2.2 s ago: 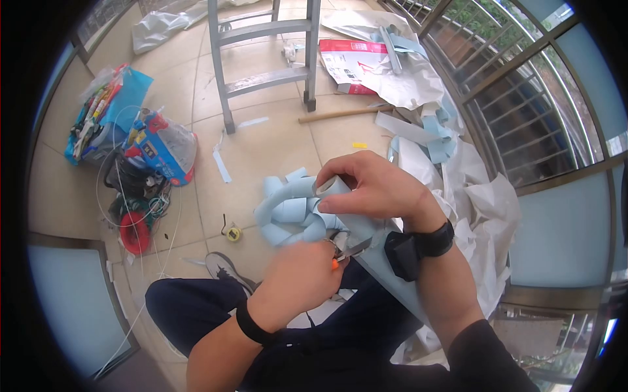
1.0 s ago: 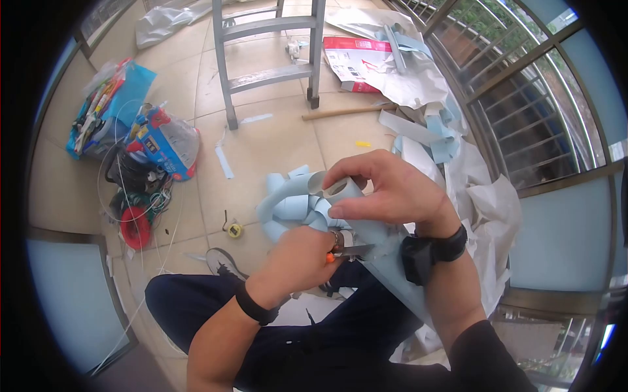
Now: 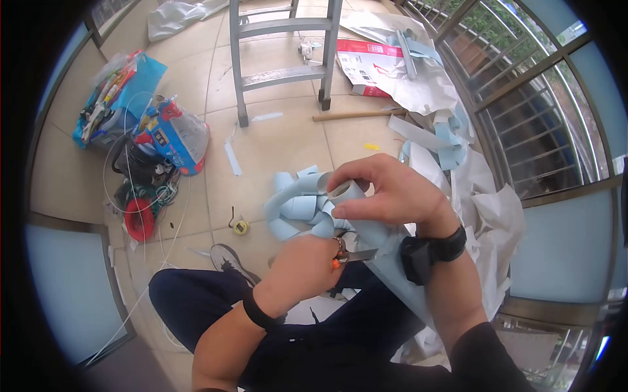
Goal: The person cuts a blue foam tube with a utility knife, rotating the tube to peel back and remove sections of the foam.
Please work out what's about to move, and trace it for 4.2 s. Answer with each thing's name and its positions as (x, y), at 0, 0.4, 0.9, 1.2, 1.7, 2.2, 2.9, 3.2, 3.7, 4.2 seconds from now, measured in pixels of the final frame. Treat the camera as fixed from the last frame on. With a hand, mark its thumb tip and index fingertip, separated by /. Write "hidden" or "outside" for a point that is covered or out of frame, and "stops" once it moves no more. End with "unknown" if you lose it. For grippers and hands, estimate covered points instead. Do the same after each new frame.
orange and black utility knife: (337, 263) (325, 245) (329, 265) (332, 260) (310, 256) (333, 265) (325, 272) (334, 271) (291, 265) (336, 262)
light blue tube roll: (391, 263) (389, 271) (389, 267) (387, 267) (376, 261) (378, 266) (376, 256) (369, 257) (382, 247) (380, 250)
left hand: (340, 260)/(336, 255) (324, 245)/(323, 236) (335, 262)/(334, 258) (336, 258)/(335, 251) (321, 253)/(317, 249) (338, 264)/(334, 260) (339, 267)/(323, 271) (340, 268)/(326, 272) (299, 268)/(289, 271) (338, 260)/(330, 258)
right hand: (340, 215)/(335, 195) (343, 241)/(333, 215) (340, 225)/(333, 203) (338, 226)/(334, 205) (327, 224)/(324, 204) (328, 225)/(325, 204) (327, 214)/(327, 192) (321, 214)/(322, 192) (338, 202)/(335, 183) (332, 204)/(330, 186)

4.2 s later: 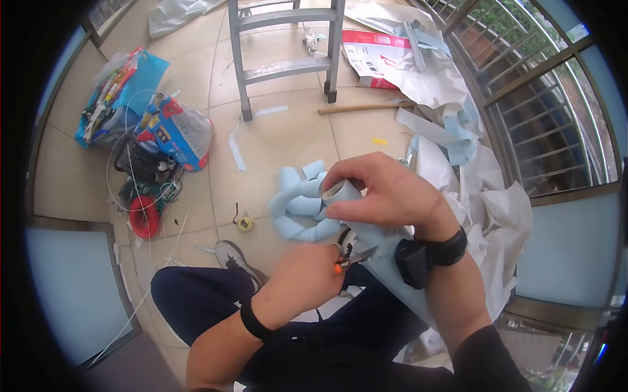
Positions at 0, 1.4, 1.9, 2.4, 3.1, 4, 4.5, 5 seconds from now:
orange and black utility knife: (339, 268) (339, 255) (334, 262) (329, 268) (314, 238) (325, 259) (334, 275) (298, 282)
light blue tube roll: (385, 261) (387, 276) (373, 280) (384, 286) (378, 273) (386, 264) (370, 268) (378, 270)
left hand: (341, 266)/(333, 264) (349, 248)/(355, 234) (336, 237)/(333, 226) (335, 264)/(336, 257) (322, 241)/(314, 241) (304, 269)/(297, 271) (336, 275)/(323, 277) (297, 284)/(289, 284)
right hand: (334, 212)/(333, 190) (338, 237)/(330, 213) (323, 246)/(317, 219) (330, 248)/(323, 219) (328, 228)/(326, 208) (345, 208)/(340, 186) (320, 218)/(320, 196) (334, 220)/(330, 195)

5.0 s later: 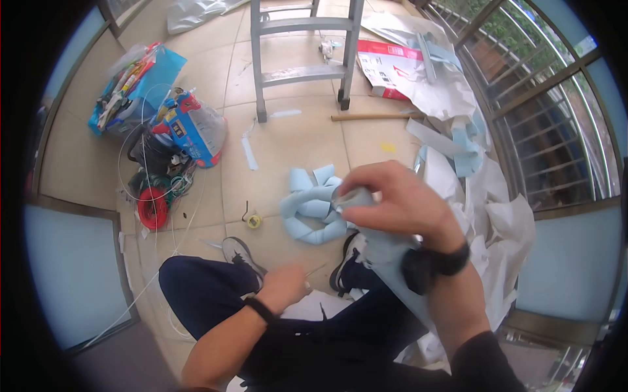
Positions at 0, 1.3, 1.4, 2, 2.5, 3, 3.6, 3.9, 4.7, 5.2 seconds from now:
orange and black utility knife: (305, 278) (318, 262) (330, 271) (341, 250) (328, 270) (345, 250) (311, 266) (305, 255) (318, 227) (324, 223)
light blue tube roll: (387, 261) (395, 260) (392, 262) (382, 267) (388, 275) (391, 274) (386, 265) (382, 264) (389, 270) (400, 276)
left hand: (304, 279)/(296, 280) (327, 262)/(319, 259) (337, 265)/(332, 259) (337, 251)/(338, 243) (336, 264)/(337, 256) (351, 245)/(356, 235) (327, 269)/(319, 264) (335, 252)/(329, 240) (357, 243)/(347, 196) (356, 249)/(360, 210)
right hand: (348, 212)/(346, 190) (355, 215)/(350, 199) (351, 216)/(344, 198) (345, 225)/(343, 205) (339, 233)/(333, 209) (347, 235)/(341, 211) (341, 227)/(336, 207) (336, 223)/(334, 208) (342, 193)/(346, 187) (376, 173)/(373, 174)

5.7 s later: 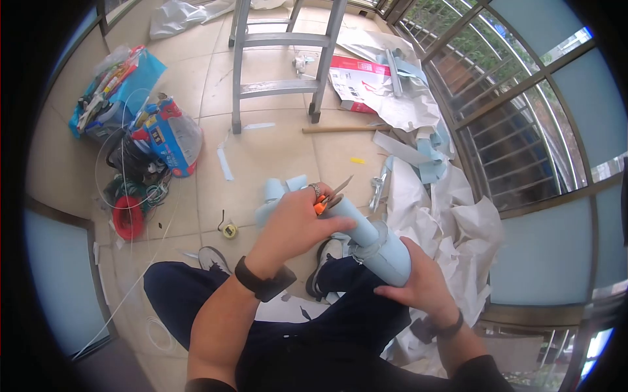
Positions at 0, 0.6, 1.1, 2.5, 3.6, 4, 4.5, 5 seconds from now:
orange and black utility knife: (321, 206) (336, 192) (330, 191) (329, 268) (277, 280) (276, 303) (323, 269) (341, 260)
light blue tube roll: (385, 255) (381, 269) (380, 262) (356, 250) (366, 244) (367, 245) (362, 248) (363, 249)
curled light blue strip: (278, 196) (325, 237) (333, 228) (312, 228) (322, 215) (322, 218) (320, 220) (318, 222)
left hand: (352, 225)/(331, 203) (361, 206)/(326, 207) (357, 201)/(320, 203) (339, 274)/(319, 280) (281, 289)/(273, 279) (290, 300)/(288, 293) (319, 281)/(318, 261) (336, 275)/(330, 263)
right hand: (381, 283)/(395, 245) (388, 289)/(383, 253) (377, 221)/(380, 181) (324, 219)/(327, 207) (342, 205)/(345, 201) (342, 208)/(341, 200) (335, 211)/(336, 202) (333, 211)/(334, 203)

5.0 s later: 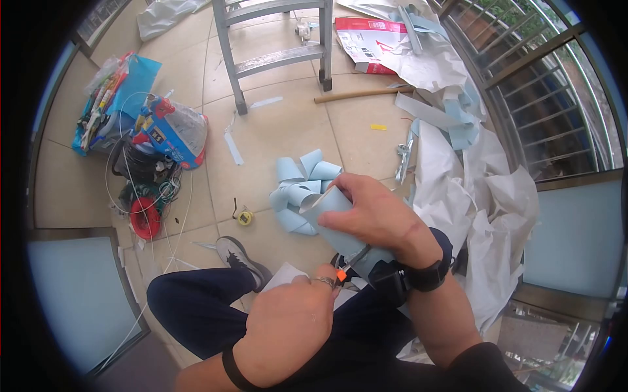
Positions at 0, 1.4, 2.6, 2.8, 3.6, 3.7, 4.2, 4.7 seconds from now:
orange and black utility knife: (339, 277) (336, 277) (331, 282) (338, 280) (338, 274) (333, 277) (277, 230) (273, 179)
light blue tube roll: (369, 259) (383, 261) stops
left hand: (331, 296)/(324, 281) (327, 292)/(324, 275) (323, 293)/(319, 278) (327, 293)/(325, 278) (328, 286)/(326, 271) (325, 286)/(322, 273) (294, 239)/(286, 216) (301, 204)/(289, 169)
right hand: (327, 214)/(333, 197) (334, 215)/(341, 191) (325, 225)/(334, 194) (329, 223)/(337, 193) (328, 220)/(332, 194) (329, 219)/(335, 194) (319, 216)/(326, 193) (316, 207)/(320, 194)

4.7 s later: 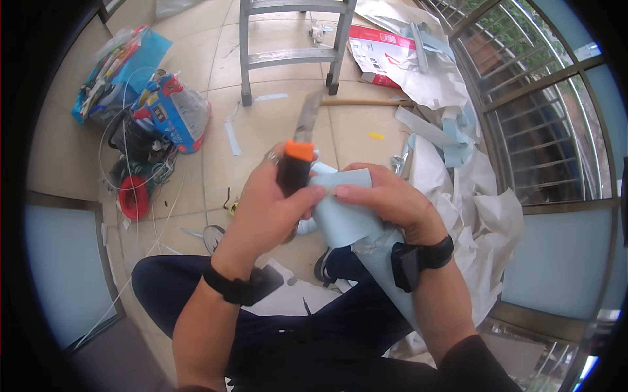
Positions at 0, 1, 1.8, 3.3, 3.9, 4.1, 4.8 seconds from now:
orange and black utility knife: (296, 165) (269, 154) (304, 179) (302, 195) (281, 148) (257, 168) (283, 164)
curled light blue strip: (341, 208) (300, 191) (329, 195) (334, 197) (305, 188) (303, 212) (318, 180)
left hand: (321, 192)/(311, 158) (283, 169)/(270, 147) (320, 214)/(318, 178) (325, 227)/(321, 192) (299, 161)/(293, 146) (275, 184)/(275, 167) (304, 182)/(296, 168)
right hand: (334, 197)/(334, 187) (347, 177)/(357, 171) (363, 169)/(362, 164) (372, 163)/(366, 156) (373, 161)/(367, 160) (374, 164)/(369, 163) (356, 184)/(366, 170)

